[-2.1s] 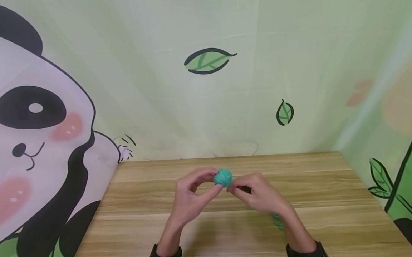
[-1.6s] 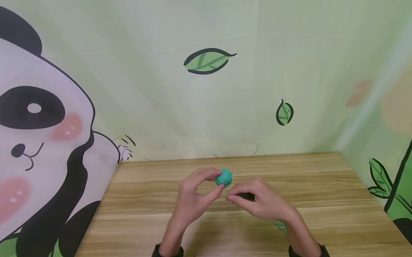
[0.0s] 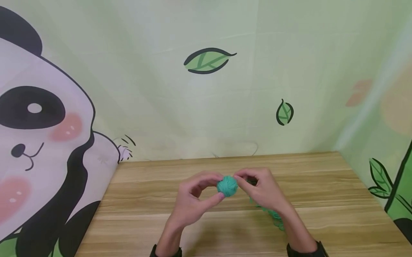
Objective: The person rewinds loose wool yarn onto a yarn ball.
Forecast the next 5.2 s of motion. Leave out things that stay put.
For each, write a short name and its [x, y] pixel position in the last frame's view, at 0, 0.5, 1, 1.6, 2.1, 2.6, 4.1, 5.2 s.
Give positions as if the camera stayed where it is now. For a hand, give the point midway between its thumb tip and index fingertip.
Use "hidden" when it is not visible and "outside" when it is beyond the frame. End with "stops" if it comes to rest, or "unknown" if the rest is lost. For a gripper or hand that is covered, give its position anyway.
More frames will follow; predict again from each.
teal yarn ball: [227, 186] [217, 173] [225, 179] [232, 189] [233, 196] [223, 181] [236, 197] [217, 174]
loose teal yarn: [276, 217] [278, 221] [279, 224] [272, 217] [272, 217] [271, 217] [273, 218] [274, 221]
left hand: [219, 183] [212, 171] [219, 177] [226, 187] [225, 192] [215, 179] [228, 193] [210, 172]
right hand: [228, 176] [222, 192] [227, 191] [238, 179] [231, 176] [225, 183] [232, 176] [224, 193]

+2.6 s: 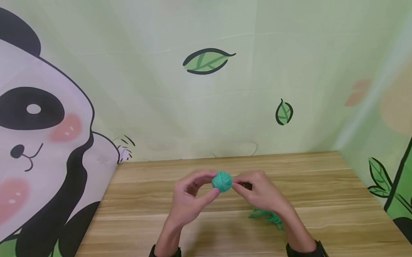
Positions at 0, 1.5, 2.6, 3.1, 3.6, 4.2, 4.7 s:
teal yarn ball: [222, 181] [236, 197] [216, 174] [219, 174] [230, 189] [232, 198] [223, 182]
loose teal yarn: [271, 217] [272, 218] [274, 221] [277, 225] [270, 218] stops
left hand: [214, 179] [228, 194] [209, 172] [214, 172] [224, 186] [225, 194] [215, 179]
right hand: [225, 183] [232, 176] [224, 193] [228, 197] [239, 182] [231, 172] [225, 181]

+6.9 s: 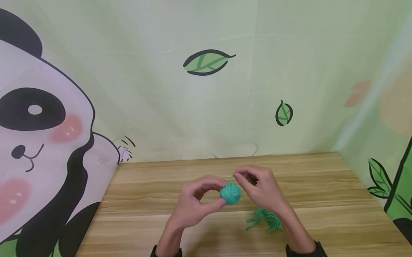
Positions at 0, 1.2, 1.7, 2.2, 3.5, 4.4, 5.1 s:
teal yarn ball: [230, 193] [224, 179] [237, 199] [229, 188] [233, 193] [220, 178] [221, 176]
loose teal yarn: [267, 219] [270, 223] [267, 218] [266, 218] [270, 221] [267, 221] [272, 226]
left hand: [221, 189] [218, 177] [229, 194] [220, 183] [226, 189] [213, 176] [216, 174]
right hand: [230, 173] [235, 190] [235, 173] [226, 178] [235, 179] [223, 179] [226, 191]

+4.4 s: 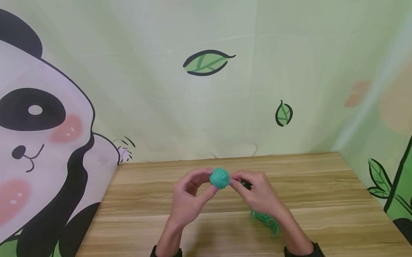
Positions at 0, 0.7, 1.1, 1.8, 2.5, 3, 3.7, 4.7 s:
teal yarn ball: [220, 178] [221, 176] [225, 182] [237, 201] [221, 177] [223, 178] [236, 197] [221, 176]
loose teal yarn: [267, 221] [272, 226] [269, 225] [267, 222] [268, 225] [273, 229] [265, 222] [268, 226]
left hand: [213, 176] [216, 174] [219, 180] [227, 196] [215, 175] [217, 175] [229, 192] [214, 174]
right hand: [223, 179] [226, 192] [234, 188] [230, 176] [222, 192] [226, 197] [230, 177] [223, 188]

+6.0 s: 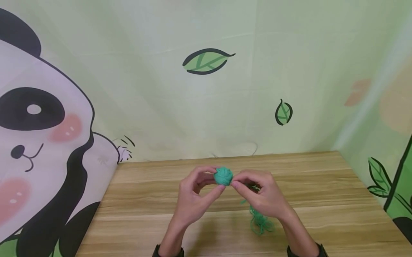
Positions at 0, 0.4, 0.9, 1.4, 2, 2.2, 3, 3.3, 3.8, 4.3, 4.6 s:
teal yarn ball: [223, 176] [216, 170] [218, 171] [235, 194] [228, 185] [222, 176] [228, 181] [235, 192] [230, 188] [219, 173] [222, 174]
left hand: [217, 176] [211, 168] [214, 170] [229, 189] [221, 182] [216, 173] [223, 179] [229, 188] [223, 184] [214, 171] [218, 172]
right hand: [229, 181] [228, 183] [227, 188] [232, 185] [229, 178] [225, 182] [232, 184] [236, 178] [229, 178] [225, 190] [227, 192]

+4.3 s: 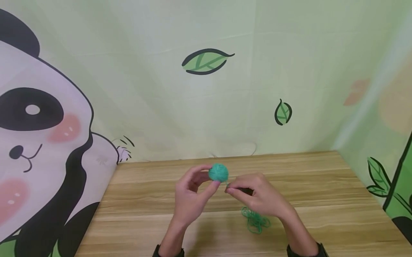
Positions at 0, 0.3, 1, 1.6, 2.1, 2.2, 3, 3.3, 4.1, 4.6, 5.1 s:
teal yarn ball: [219, 173] [222, 174] [236, 198] [225, 183] [221, 174] [222, 175] [235, 196] [232, 194] [221, 174] [233, 190] [234, 195]
loose teal yarn: [256, 221] [254, 222] [247, 217] stops
left hand: [214, 172] [218, 173] [229, 192] [218, 179] [216, 172] [217, 173] [227, 192] [224, 189] [216, 172] [225, 185] [226, 191]
right hand: [224, 190] [227, 193] [235, 175] [227, 183] [225, 193] [227, 192] [233, 177] [229, 177] [225, 191] [233, 183] [232, 177]

